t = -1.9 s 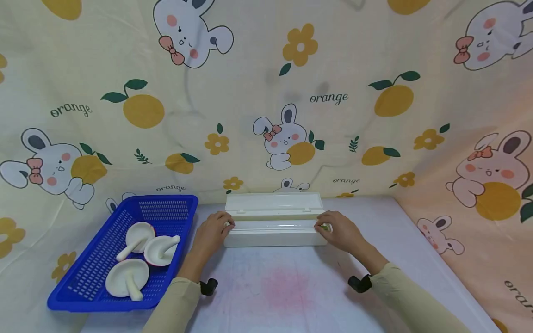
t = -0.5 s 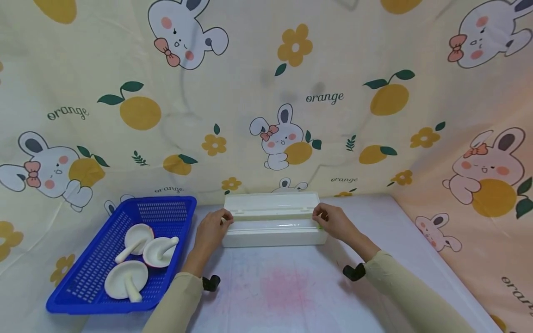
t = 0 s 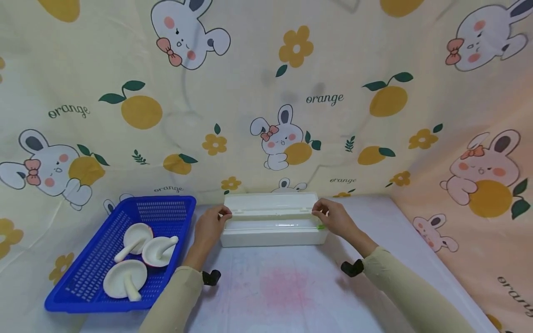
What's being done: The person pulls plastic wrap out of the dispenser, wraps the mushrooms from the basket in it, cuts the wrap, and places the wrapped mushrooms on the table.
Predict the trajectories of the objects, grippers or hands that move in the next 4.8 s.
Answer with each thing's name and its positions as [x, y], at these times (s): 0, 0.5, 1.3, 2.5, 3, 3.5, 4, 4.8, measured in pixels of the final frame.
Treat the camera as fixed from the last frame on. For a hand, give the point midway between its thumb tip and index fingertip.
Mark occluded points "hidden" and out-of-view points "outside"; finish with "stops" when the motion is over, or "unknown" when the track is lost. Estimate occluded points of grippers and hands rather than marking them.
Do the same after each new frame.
clear plastic wrap sheet: [272, 220] [274, 217] [274, 211] [274, 200] [275, 196] [275, 193] [276, 191] [274, 206]
left hand: [236, 214] [235, 207] [233, 198] [230, 177] [229, 168] [227, 159] [226, 157] [219, 179]
right hand: [318, 213] [322, 207] [325, 196] [330, 176] [334, 166] [335, 156] [338, 154] [337, 182]

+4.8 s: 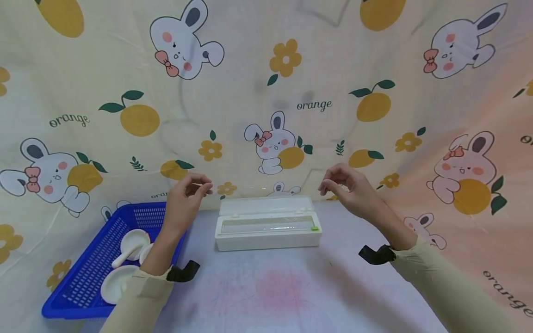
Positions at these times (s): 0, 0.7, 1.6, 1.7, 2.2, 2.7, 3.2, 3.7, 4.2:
clear plastic wrap sheet: [268, 207] [266, 224] [270, 252] [270, 255] [270, 265] [272, 272] [273, 277] stops
left hand: [215, 182] [216, 210] [233, 265] [234, 271] [230, 288] [229, 305] [233, 314] [231, 322] [234, 309]
right hand: [327, 183] [317, 221] [323, 275] [325, 278] [326, 298] [332, 305] [331, 313] [331, 317] [327, 303]

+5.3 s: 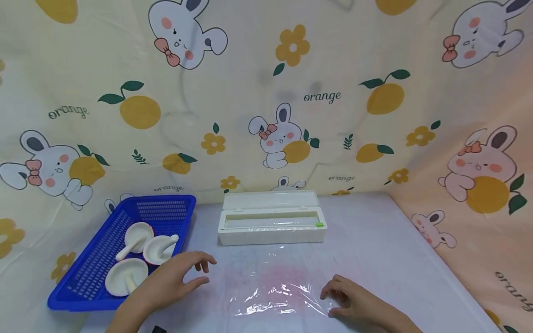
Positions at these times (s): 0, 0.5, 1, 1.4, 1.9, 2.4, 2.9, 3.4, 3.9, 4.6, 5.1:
red-capped toy mushroom: [159, 249] [159, 249] [159, 249] [160, 249] [160, 249] [160, 249] [160, 248] [158, 239] [157, 222] [191, 217] [228, 232]
left hand: [218, 272] [183, 247] [169, 246] [165, 245] [166, 246] [164, 251] [163, 250] [160, 240] [160, 224] [193, 217] [230, 232]

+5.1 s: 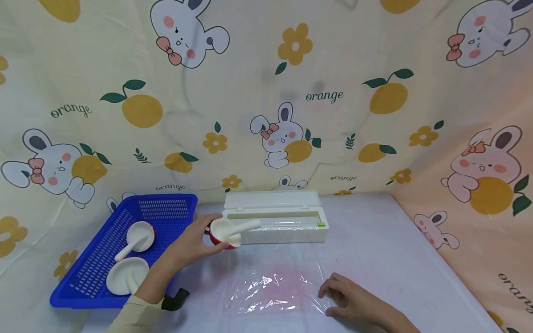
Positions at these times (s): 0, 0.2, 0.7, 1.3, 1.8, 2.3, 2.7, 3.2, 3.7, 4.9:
red-capped toy mushroom: [229, 231] [242, 240] [264, 252] [271, 261] [272, 266] [270, 270] stops
clear plastic wrap sheet: [275, 277] [275, 277] [275, 277] [275, 277] [275, 277] [278, 282] [277, 280] [278, 268] stops
left hand: [232, 231] [243, 238] [264, 252] [273, 261] [274, 264] [269, 267] [269, 266] [270, 266] [261, 270] [246, 278]
right hand: [326, 304] [326, 304] [325, 303] [330, 308] [329, 308] [325, 306] [320, 293] [312, 268] [307, 270] [306, 272]

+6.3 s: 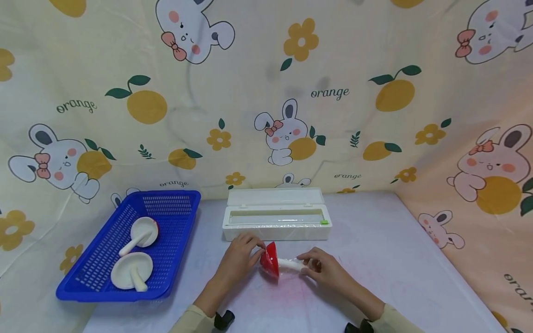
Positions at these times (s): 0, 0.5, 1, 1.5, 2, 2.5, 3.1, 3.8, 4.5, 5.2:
red-capped toy mushroom: [276, 262] [280, 258] [279, 252] [279, 242] [279, 236] [279, 224] [276, 204] [277, 186] [278, 175] [276, 188]
clear plastic wrap sheet: [282, 257] [283, 254] [283, 249] [284, 244] [284, 236] [284, 227] [282, 210] [284, 198] [285, 191] [285, 200]
left hand: [269, 250] [271, 255] [270, 251] [272, 245] [274, 238] [274, 226] [271, 208] [271, 190] [271, 179] [271, 193]
right hand: [304, 266] [303, 266] [310, 259] [309, 244] [307, 235] [306, 228] [306, 205] [307, 187] [309, 174] [313, 186]

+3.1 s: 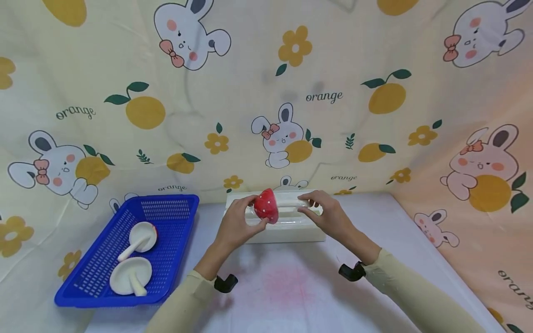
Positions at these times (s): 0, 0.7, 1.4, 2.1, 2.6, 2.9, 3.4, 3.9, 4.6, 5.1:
red-capped toy mushroom: [273, 205] [274, 188] [275, 177] [273, 189] [275, 223] [276, 243] [273, 255] [272, 251] [272, 243] [272, 244]
clear plastic wrap sheet: [280, 212] [281, 200] [282, 193] [282, 202] [283, 225] [282, 238] [279, 246] [278, 246] [279, 241] [279, 240]
left hand: [268, 210] [269, 192] [268, 181] [268, 194] [270, 226] [270, 245] [268, 257] [266, 253] [265, 246] [262, 243]
right hand: [303, 206] [304, 188] [306, 176] [309, 187] [311, 225] [308, 244] [302, 258] [299, 254] [298, 245] [301, 243]

